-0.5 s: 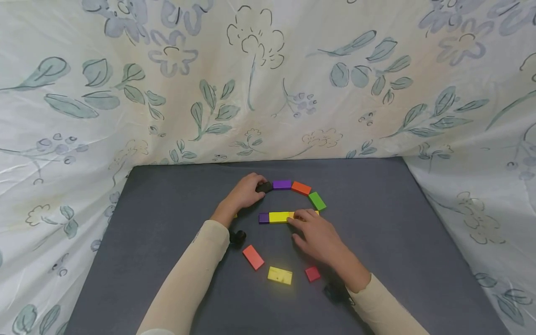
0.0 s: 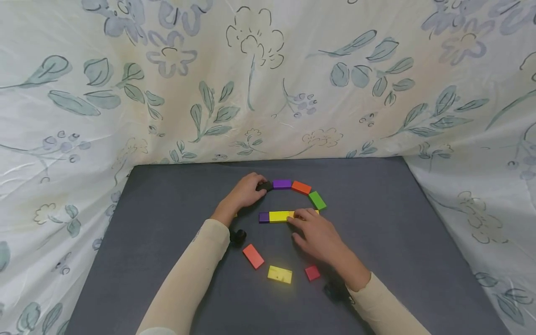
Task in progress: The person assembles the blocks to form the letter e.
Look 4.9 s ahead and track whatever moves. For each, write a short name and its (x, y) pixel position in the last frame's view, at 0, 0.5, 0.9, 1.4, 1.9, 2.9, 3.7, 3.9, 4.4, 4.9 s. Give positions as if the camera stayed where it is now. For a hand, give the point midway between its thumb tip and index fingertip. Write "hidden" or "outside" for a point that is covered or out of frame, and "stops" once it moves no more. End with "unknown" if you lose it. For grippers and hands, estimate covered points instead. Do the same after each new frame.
pale orange-yellow rectangular block: (231, 208) (231, 208) (231, 208) (231, 208) (231, 208) (232, 206) (244, 205) (246, 205) (251, 203) (254, 205)
left hand: (268, 187) (263, 182) (255, 177) (240, 187) (232, 197) (235, 207) (248, 204) (251, 204) (255, 204) (257, 205)

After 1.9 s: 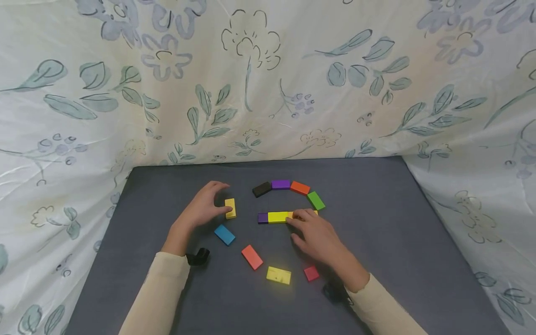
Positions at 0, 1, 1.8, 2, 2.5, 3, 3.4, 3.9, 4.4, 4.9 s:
pale orange-yellow rectangular block: (230, 208) (231, 208) (242, 206) (245, 206) (250, 204) stops
left hand: (231, 198) (234, 208) (247, 205) (250, 205) (254, 204) (256, 206) (256, 206) (257, 205) (253, 204) (230, 205)

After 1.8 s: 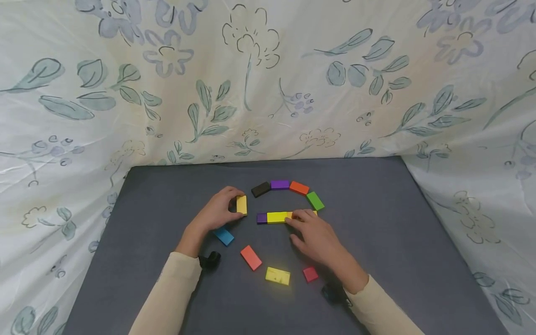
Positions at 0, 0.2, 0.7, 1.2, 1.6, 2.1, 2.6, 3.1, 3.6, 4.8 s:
left hand: (246, 205) (248, 205) (252, 204) (255, 206) (255, 206) (255, 205) (252, 204) (228, 206) (218, 225) (226, 238)

